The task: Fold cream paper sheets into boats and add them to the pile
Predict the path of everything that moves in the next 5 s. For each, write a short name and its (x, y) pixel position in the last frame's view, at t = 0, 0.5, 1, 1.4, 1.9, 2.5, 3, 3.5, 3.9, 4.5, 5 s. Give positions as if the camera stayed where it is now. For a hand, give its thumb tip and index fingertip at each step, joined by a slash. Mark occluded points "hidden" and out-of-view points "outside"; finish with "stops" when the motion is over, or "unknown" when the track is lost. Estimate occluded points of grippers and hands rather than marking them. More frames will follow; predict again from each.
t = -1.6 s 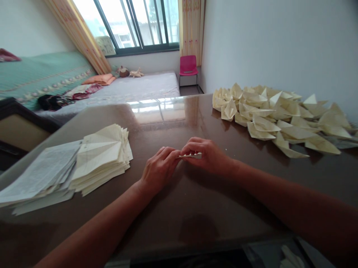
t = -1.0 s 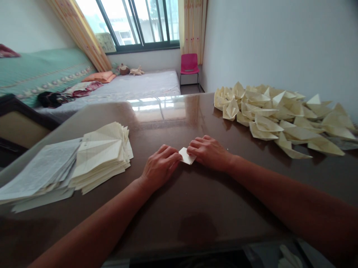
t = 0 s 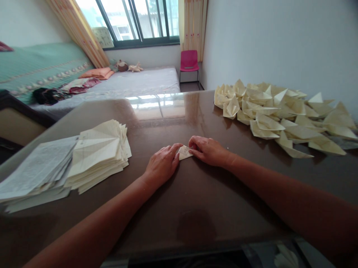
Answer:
cream paper boat: (185, 153) (185, 152) (186, 152) (186, 152) (186, 154) (185, 152) (183, 153) (180, 155) (183, 154) (184, 160) (182, 160)
left hand: (178, 155)/(182, 147) (180, 162)/(185, 155) (175, 166)/(183, 159) (174, 166)/(180, 161) (178, 161)/(181, 158) (178, 153)/(179, 146) (182, 154)/(181, 147) (179, 157)/(178, 152) (182, 158)/(182, 151) (176, 159)/(179, 158) (176, 164)/(179, 167)
right hand: (190, 151)/(191, 148) (191, 155)/(186, 153) (200, 160)/(198, 162) (201, 162)/(199, 164) (188, 156)/(183, 144) (188, 146)/(188, 147) (186, 147)/(187, 147) (181, 165)/(178, 150) (186, 160)/(177, 149) (190, 158)/(185, 157) (194, 162)/(185, 164)

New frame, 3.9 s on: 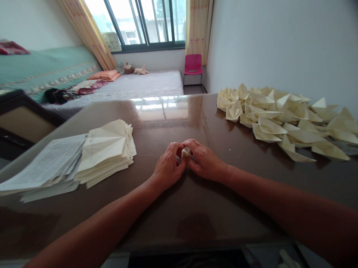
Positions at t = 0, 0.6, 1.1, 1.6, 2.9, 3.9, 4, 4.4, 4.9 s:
cream paper boat: (186, 153) (186, 160) (185, 159) (186, 157) (184, 158) (186, 161) (185, 161) (185, 158) (184, 140)
left hand: (185, 158)/(185, 151) (179, 159)/(182, 157) (179, 163)/(182, 166) (179, 167)/(189, 165) (182, 170)/(185, 172) (184, 157)/(185, 157) (183, 157)/(184, 156) (180, 152)/(180, 152) (171, 145)/(169, 143)
right hand: (189, 159)/(180, 149) (193, 158)/(188, 156) (196, 162)/(188, 164) (199, 165)/(187, 165) (195, 169)/(187, 172) (185, 158)/(188, 156) (185, 157)/(187, 156) (186, 153)/(190, 155) (197, 134)/(201, 134)

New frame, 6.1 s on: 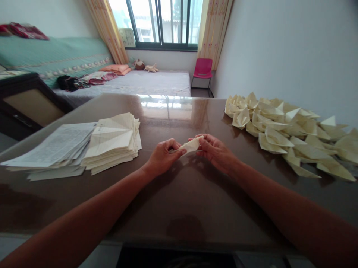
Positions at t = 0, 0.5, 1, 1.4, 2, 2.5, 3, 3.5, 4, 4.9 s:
cream paper boat: (191, 146) (193, 147) (188, 150) (183, 143) (311, 131) outside hidden hidden hidden hidden
cream paper sheet: hidden hidden hidden hidden hidden hidden hidden (110, 129) (120, 126) (174, 140)
left hand: (187, 150)/(179, 154) (187, 153)/(180, 151) (188, 156)/(181, 163) (174, 144)/(175, 139) (179, 152)/(184, 145) (182, 156)/(186, 155) (137, 146)/(144, 141) (113, 152)/(122, 140) (126, 135)/(126, 135) (178, 154)/(179, 155)
right hand: (199, 142)/(197, 141) (194, 150)/(193, 151) (193, 149)/(195, 152) (196, 140)/(195, 140) (298, 127)/(286, 124) outside/(351, 116) (198, 150)/(191, 148) (198, 153)/(192, 154) (196, 152)/(192, 153) (190, 148)/(189, 150)

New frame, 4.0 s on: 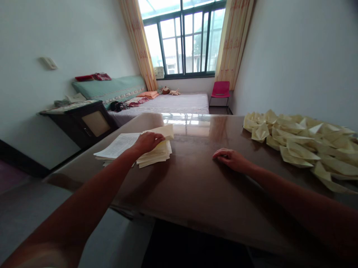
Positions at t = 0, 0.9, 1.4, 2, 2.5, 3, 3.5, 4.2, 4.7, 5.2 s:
cream paper sheet: (161, 133) (198, 146) (199, 147) (201, 146) (216, 138) (211, 134) (203, 140) (202, 142) stops
cream paper sheet: hidden (197, 151) (197, 154) (199, 162) (199, 153) (156, 137) (152, 140) stops
left hand: (165, 139)/(164, 140) (203, 155)/(203, 158) (200, 154)/(200, 160) (195, 149)/(197, 157) (196, 169)/(204, 153) (153, 141)/(162, 134) (194, 159)/(196, 143) (196, 140)/(192, 130) (196, 144)/(198, 144) (192, 145)/(196, 143)
right hand: (217, 157)/(214, 158) (212, 153)/(211, 156) (209, 156)/(216, 158) (216, 149)/(217, 154) (232, 135)/(231, 138) (228, 139)/(230, 139) (218, 145)/(219, 145) (214, 142)/(214, 143) (212, 142)/(210, 143) (212, 142)/(210, 142)

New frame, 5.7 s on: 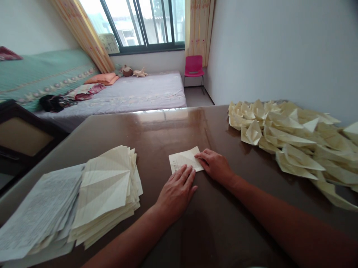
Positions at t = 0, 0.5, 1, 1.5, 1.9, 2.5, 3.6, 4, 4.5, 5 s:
cream paper sheet: (186, 161) (186, 160) (187, 160) (187, 161) (190, 160) (192, 167) (190, 165) stops
left hand: (196, 188)/(197, 171) (195, 188)/(196, 173) (189, 185)/(189, 174) (178, 179)/(184, 173) (179, 175)/(184, 168) (186, 182)/(190, 179) (181, 181)/(181, 182) (184, 179)/(184, 176) (192, 190)/(193, 172) (192, 189)/(193, 171)
right hand: (199, 159)/(195, 158) (198, 170)/(192, 167) (206, 179)/(201, 175) (201, 172)/(200, 166) (202, 170)/(197, 169) (204, 176)/(200, 176) (196, 159)/(202, 161) (195, 159)/(201, 160) (195, 159)/(200, 159) (194, 172)/(196, 174)

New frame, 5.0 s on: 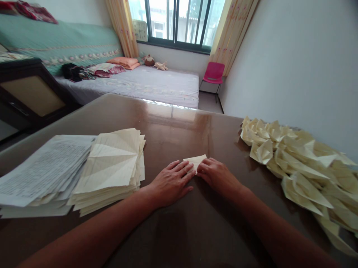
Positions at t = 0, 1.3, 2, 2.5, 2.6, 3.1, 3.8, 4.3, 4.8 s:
cream paper sheet: (195, 162) (195, 165) (197, 161) (196, 155) (194, 158) (196, 165) (192, 160) stops
left hand: (193, 189)/(198, 172) (187, 175)/(189, 171) (188, 172)/(190, 154) (186, 167)/(193, 163) (185, 164)/(190, 161) (185, 171)/(191, 168) (186, 174)/(189, 174) (181, 173)/(187, 174) (184, 176)/(191, 171)
right hand: (198, 173)/(199, 176) (198, 167)/(196, 154) (207, 155)/(206, 152) (213, 148)/(207, 145) (212, 149)/(205, 143) (203, 158)/(200, 153) (199, 179)/(194, 177) (199, 168)/(202, 170) (198, 169)/(198, 167)

